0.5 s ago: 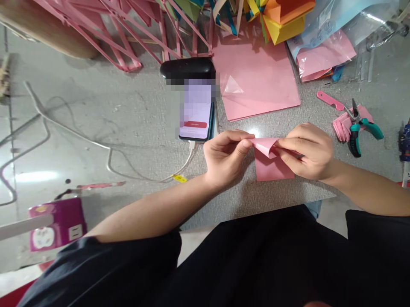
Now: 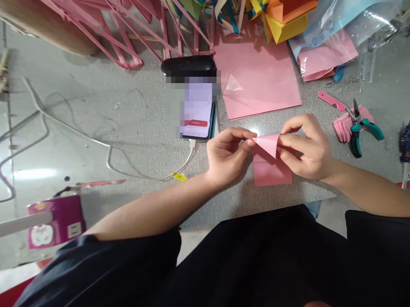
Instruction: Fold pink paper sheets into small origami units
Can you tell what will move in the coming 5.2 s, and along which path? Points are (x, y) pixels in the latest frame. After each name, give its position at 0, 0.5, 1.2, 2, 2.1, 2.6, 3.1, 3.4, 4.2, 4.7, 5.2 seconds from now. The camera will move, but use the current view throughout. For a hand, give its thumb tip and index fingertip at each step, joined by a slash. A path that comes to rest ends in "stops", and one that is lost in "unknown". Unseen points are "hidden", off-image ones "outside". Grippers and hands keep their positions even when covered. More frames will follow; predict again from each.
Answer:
folded pink paper sheet: (272, 159) (269, 168) (261, 172) (262, 174) (262, 173) (262, 172) (263, 169) (262, 167) (262, 164) (270, 162) (273, 160)
left hand: (259, 139)/(255, 139) (266, 142)/(259, 149) (269, 145)/(257, 151) (265, 150)/(260, 152) (265, 149)/(260, 153) (263, 147)/(259, 154) (269, 146)/(258, 148) (266, 147)/(260, 142) (261, 147)/(256, 146) (261, 144)/(256, 143) (265, 144)/(266, 143)
right hand: (280, 146)/(272, 148) (278, 154)/(268, 155) (274, 157)/(270, 158) (272, 157)/(266, 156) (273, 156)/(268, 157) (278, 155)/(273, 158) (275, 147)/(274, 152) (271, 147)/(271, 152) (273, 146)/(271, 152) (277, 145)/(273, 153) (278, 146)/(269, 151)

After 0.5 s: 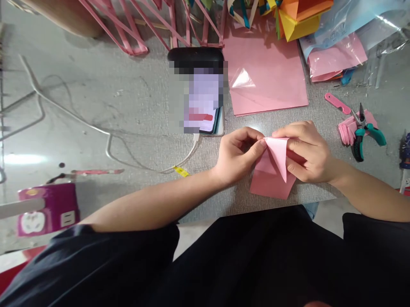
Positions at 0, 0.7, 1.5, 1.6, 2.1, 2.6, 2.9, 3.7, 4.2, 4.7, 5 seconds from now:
folded pink paper sheet: (274, 166) (266, 170) (266, 172) (266, 171) (267, 170) (267, 167) (266, 165) (266, 163) (274, 160) (278, 159) (281, 161)
left hand: (273, 140)/(264, 147) (276, 143)/(262, 149) (270, 148)/(266, 150) (271, 148)/(265, 151) (270, 145)/(264, 152) (277, 144)/(263, 146) (274, 145)/(266, 140) (268, 144)/(262, 144) (268, 141)/(262, 140) (271, 142)/(272, 142) (276, 139)/(270, 140)
right hand: (283, 153)/(274, 153) (278, 156)/(275, 157) (277, 156)/(270, 155) (278, 155)/(273, 155) (283, 154)/(278, 157) (280, 146)/(278, 151) (276, 146)/(275, 151) (278, 145)/(275, 151) (282, 144)/(277, 152) stops

